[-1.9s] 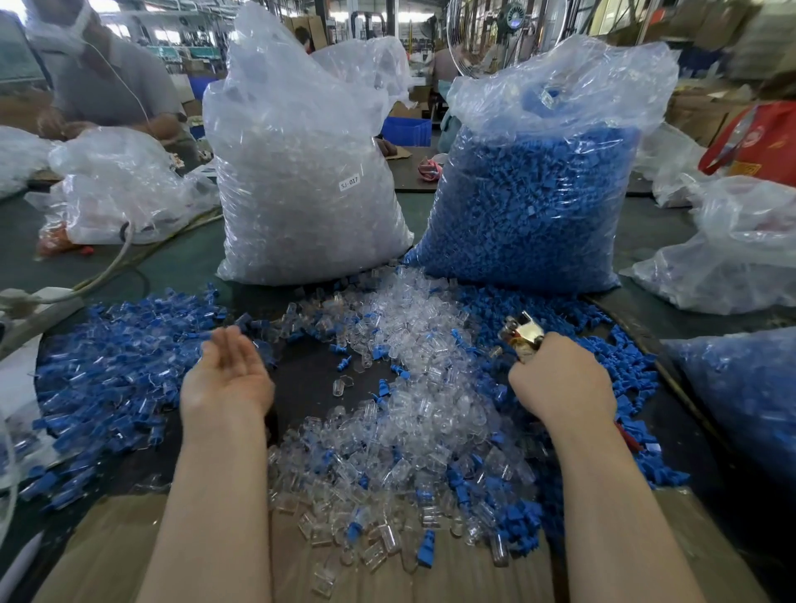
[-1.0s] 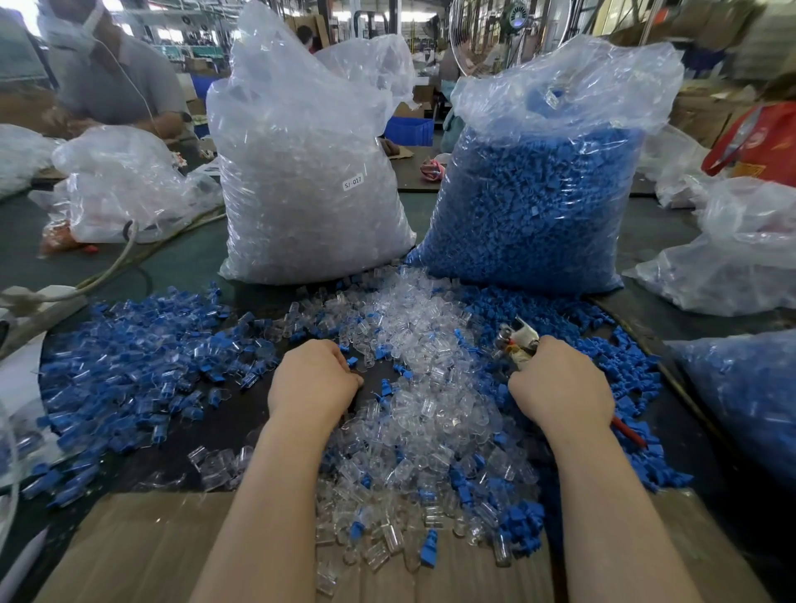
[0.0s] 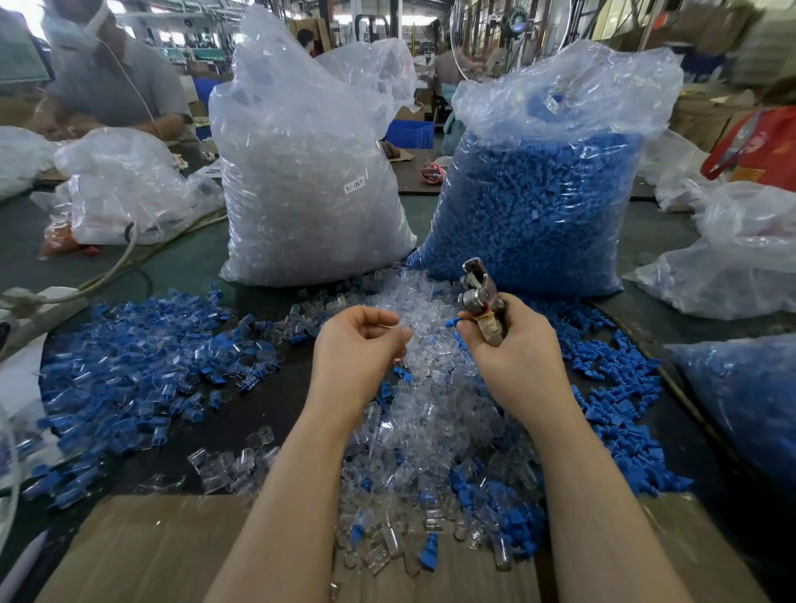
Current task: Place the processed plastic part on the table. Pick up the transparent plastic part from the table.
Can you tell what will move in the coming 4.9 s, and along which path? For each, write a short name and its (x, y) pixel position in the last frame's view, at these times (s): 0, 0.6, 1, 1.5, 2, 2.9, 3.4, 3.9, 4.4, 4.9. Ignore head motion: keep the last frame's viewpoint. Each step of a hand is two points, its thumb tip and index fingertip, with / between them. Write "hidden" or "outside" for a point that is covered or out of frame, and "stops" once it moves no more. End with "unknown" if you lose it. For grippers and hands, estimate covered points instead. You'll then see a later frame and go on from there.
metal pliers with yellow and red handles: (481, 302) (478, 299) (478, 298) (472, 300) (462, 321) (462, 322) (517, 318) (518, 347) (516, 352) (524, 322)
small transparent plastic part: (403, 326) (432, 319) (441, 311) (439, 315) (435, 307) (436, 310) hidden hidden hidden hidden
small blue plastic insert: (451, 322) (442, 314) (447, 310) (446, 316) (438, 302) (440, 306) hidden hidden hidden hidden
left hand: (409, 330)/(400, 325) (437, 326)/(431, 315) (445, 324)/(439, 312) (441, 315)/(435, 312) (433, 311)/(435, 305) (432, 313)/(433, 308) (217, 344)/(219, 333) (195, 321)/(205, 311) (368, 370)/(368, 346) (383, 316)/(382, 315)
right hand: (459, 321)/(465, 321) (448, 315)/(460, 319) (448, 313)/(464, 324) (451, 319)/(448, 320) (447, 343)/(457, 343) (461, 348)/(456, 349) (512, 335)/(523, 349) (519, 370)/(534, 370) (518, 381)/(533, 379) (518, 342)/(531, 349)

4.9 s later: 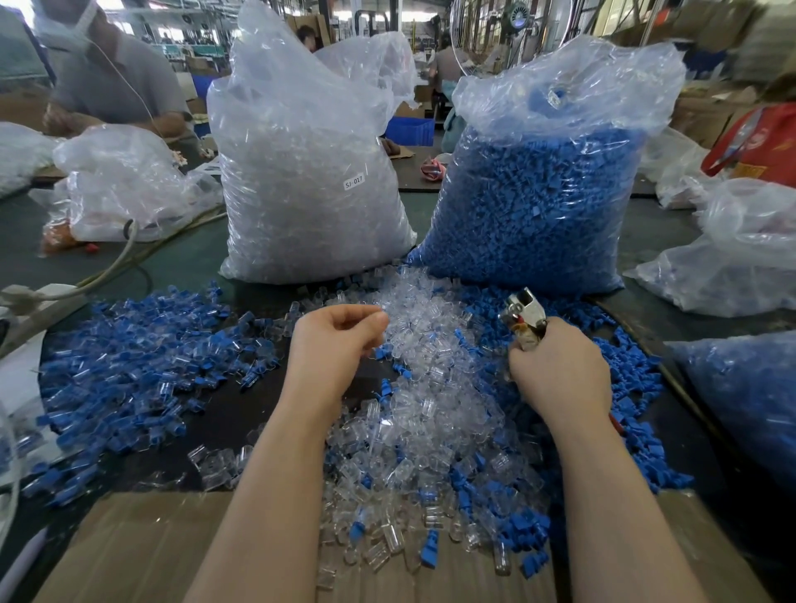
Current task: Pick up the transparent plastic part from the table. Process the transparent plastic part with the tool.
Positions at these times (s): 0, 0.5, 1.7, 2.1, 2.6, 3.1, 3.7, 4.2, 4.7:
metal pliers with yellow and red handles: (525, 318) (502, 297) (496, 298) (495, 298) (489, 297) (483, 292) (478, 294) (475, 307) (465, 317)
small transparent plastic part: hidden hidden hidden (424, 343) (437, 317) (431, 313) (443, 311) (435, 307) (440, 305)
small blue plastic insert: hidden hidden (463, 313) (461, 314) (454, 315) (446, 308) (450, 307) (437, 302) (443, 300)
left hand: (385, 312)/(383, 311) (409, 294)/(408, 323) (443, 365)/(430, 362) (423, 334)/(425, 335) (434, 322)/(432, 310) (433, 318)/(425, 312) (447, 319)/(441, 316) (435, 308)/(431, 308) (436, 308)/(437, 307)
right hand: (519, 339)/(532, 346) (478, 313)/(484, 320) (471, 313)/(486, 330) (468, 313)/(484, 332) (461, 314)/(475, 328) (454, 308)/(467, 321) (454, 312)/(462, 320) (457, 327)/(463, 332) (450, 339)/(461, 341)

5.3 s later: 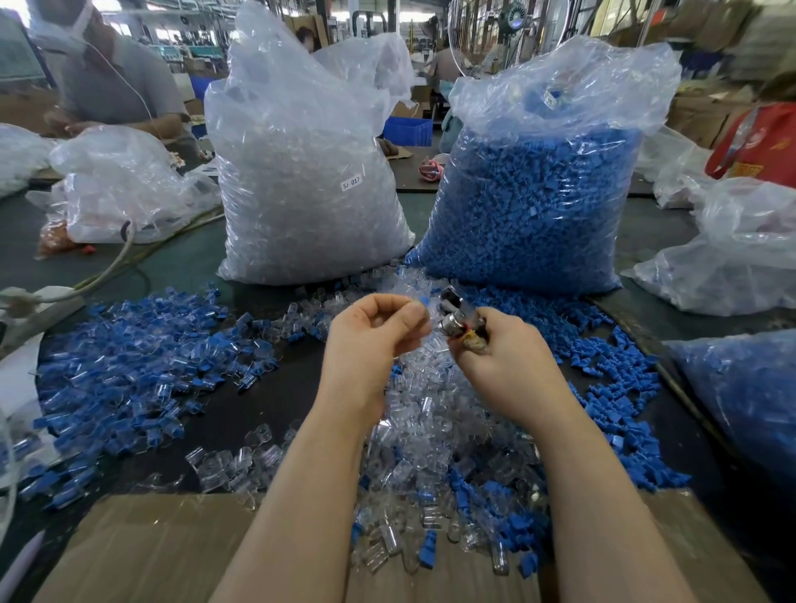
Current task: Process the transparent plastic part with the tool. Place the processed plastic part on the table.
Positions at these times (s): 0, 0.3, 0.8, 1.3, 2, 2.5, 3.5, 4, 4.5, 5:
metal pliers with yellow and red handles: (460, 321) (515, 326) (514, 352) (514, 342) (518, 337) (495, 349) (505, 329) (550, 345) (524, 327) (543, 333)
small transparent plastic part: (427, 308) (247, 319) hidden hidden hidden hidden hidden hidden hidden hidden
small blue plastic insert: (432, 302) (246, 314) hidden hidden hidden hidden hidden hidden hidden hidden
small transparent plastic part: hidden hidden hidden hidden hidden (412, 375) (406, 355) (406, 351) (410, 343) (414, 337)
left hand: (417, 308)/(415, 306) (250, 314)/(254, 312) (283, 298)/(293, 301) (431, 385)/(414, 371) (425, 379)/(412, 369) (417, 378)/(412, 369) (406, 354)/(401, 349) (401, 355)/(405, 350) (409, 345)/(407, 344) (411, 341)/(411, 338)
right hand: (454, 338)/(470, 352) (512, 347)/(526, 354) (515, 379)/(530, 380) (513, 370)/(526, 373) (521, 366)/(532, 360) (506, 371)/(512, 371) (493, 353)/(509, 359) (549, 379)/(563, 382) (513, 349)/(527, 357) (541, 365)/(564, 354)

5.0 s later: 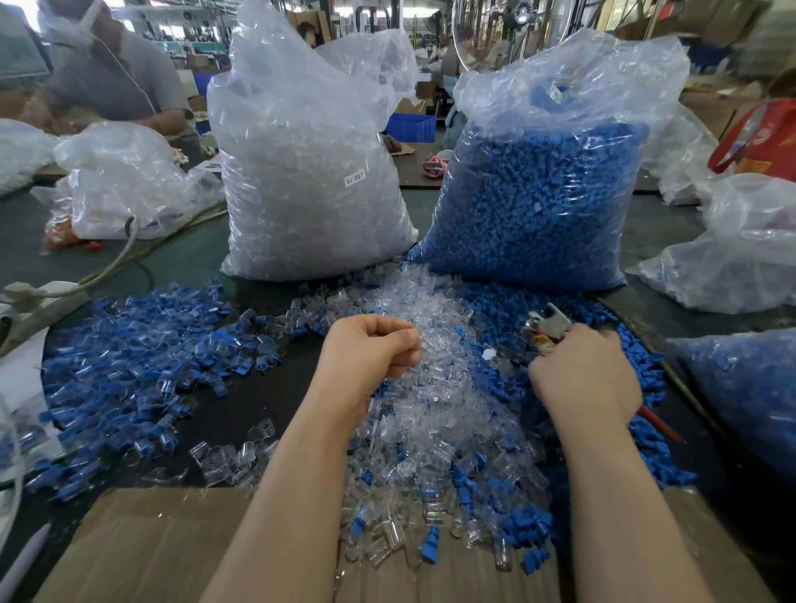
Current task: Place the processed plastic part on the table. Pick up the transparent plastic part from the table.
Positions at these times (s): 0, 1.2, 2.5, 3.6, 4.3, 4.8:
metal pliers with yellow and red handles: (546, 329) (477, 305) (485, 290) (467, 316) (461, 318) (462, 326)
small transparent plastic part: (417, 332) (438, 326) (442, 309) (441, 308) (439, 309) hidden
small blue plastic insert: hidden (449, 326) (447, 302) (445, 303) (441, 304) hidden
left hand: (413, 336)/(413, 333) (432, 324)/(430, 323) (444, 315)/(439, 309) (437, 309)/(433, 306) (432, 307)/(433, 305) (213, 336)/(217, 326)
right hand: (544, 361)/(568, 350) (455, 329)/(461, 327) (451, 303)/(460, 306) (448, 336)/(463, 340) (454, 342)/(462, 344) (451, 341)/(472, 351)

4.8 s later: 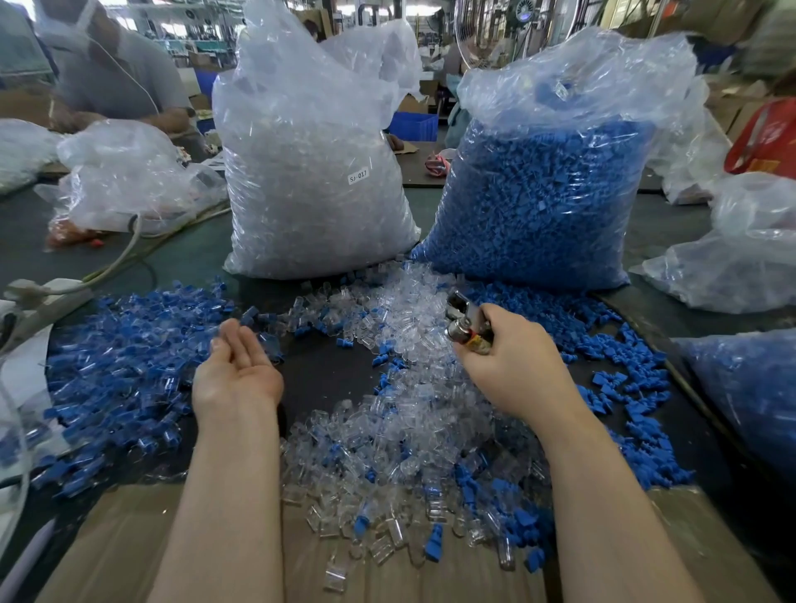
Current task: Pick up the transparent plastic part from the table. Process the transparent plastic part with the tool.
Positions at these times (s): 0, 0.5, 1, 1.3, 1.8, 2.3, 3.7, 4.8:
metal pliers with yellow and red handles: (468, 324) (459, 317) (458, 301) (562, 316) (505, 330) (488, 305) (462, 285) (483, 267)
small transparent plastic part: hidden hidden hidden hidden hidden hidden (422, 354) (429, 317)
left hand: (218, 334)/(222, 323) (471, 313)/(458, 330) (419, 285)/(416, 304) (360, 347)/(338, 325) (394, 370)/(399, 354) (407, 364)/(414, 363) (442, 356)/(423, 350) (420, 319)/(446, 307)
right hand: (456, 339)/(478, 349) (458, 339)/(471, 335) (491, 340)/(500, 325) (564, 368)/(624, 354) (523, 371)/(530, 369) (485, 342)/(499, 356) (458, 328)/(461, 333) (467, 310)/(477, 329)

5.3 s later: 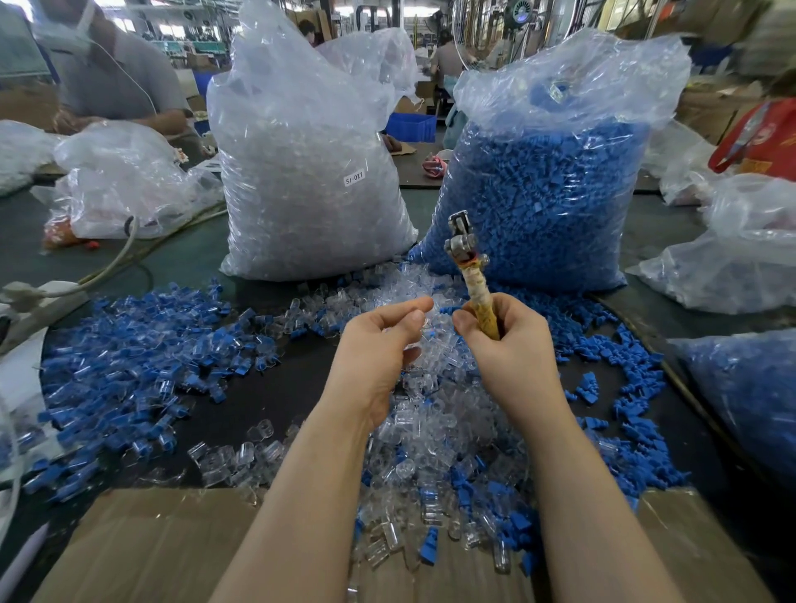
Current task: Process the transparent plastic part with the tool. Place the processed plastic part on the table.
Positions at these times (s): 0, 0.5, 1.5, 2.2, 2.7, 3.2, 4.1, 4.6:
metal pliers with yellow and red handles: (471, 270) (457, 271) (443, 310) (436, 314) stops
small transparent plastic part: (422, 313) (428, 308) (397, 290) stops
small blue plastic insert: (448, 310) (439, 306) (401, 282) (399, 283) stops
left hand: (418, 313)/(433, 300) (427, 312)/(427, 305) (396, 290)/(395, 285) (392, 289)/(392, 283) (384, 288)/(385, 281) (385, 290)/(386, 282) (392, 295)/(392, 288) (390, 292)/(392, 285)
right hand: (454, 310)/(468, 330) (444, 310)/(458, 320) (444, 366)/(453, 354) (452, 371)/(449, 354) (449, 371)/(450, 355) (444, 377)/(444, 352) (448, 385)/(438, 350) (457, 369)/(446, 350)

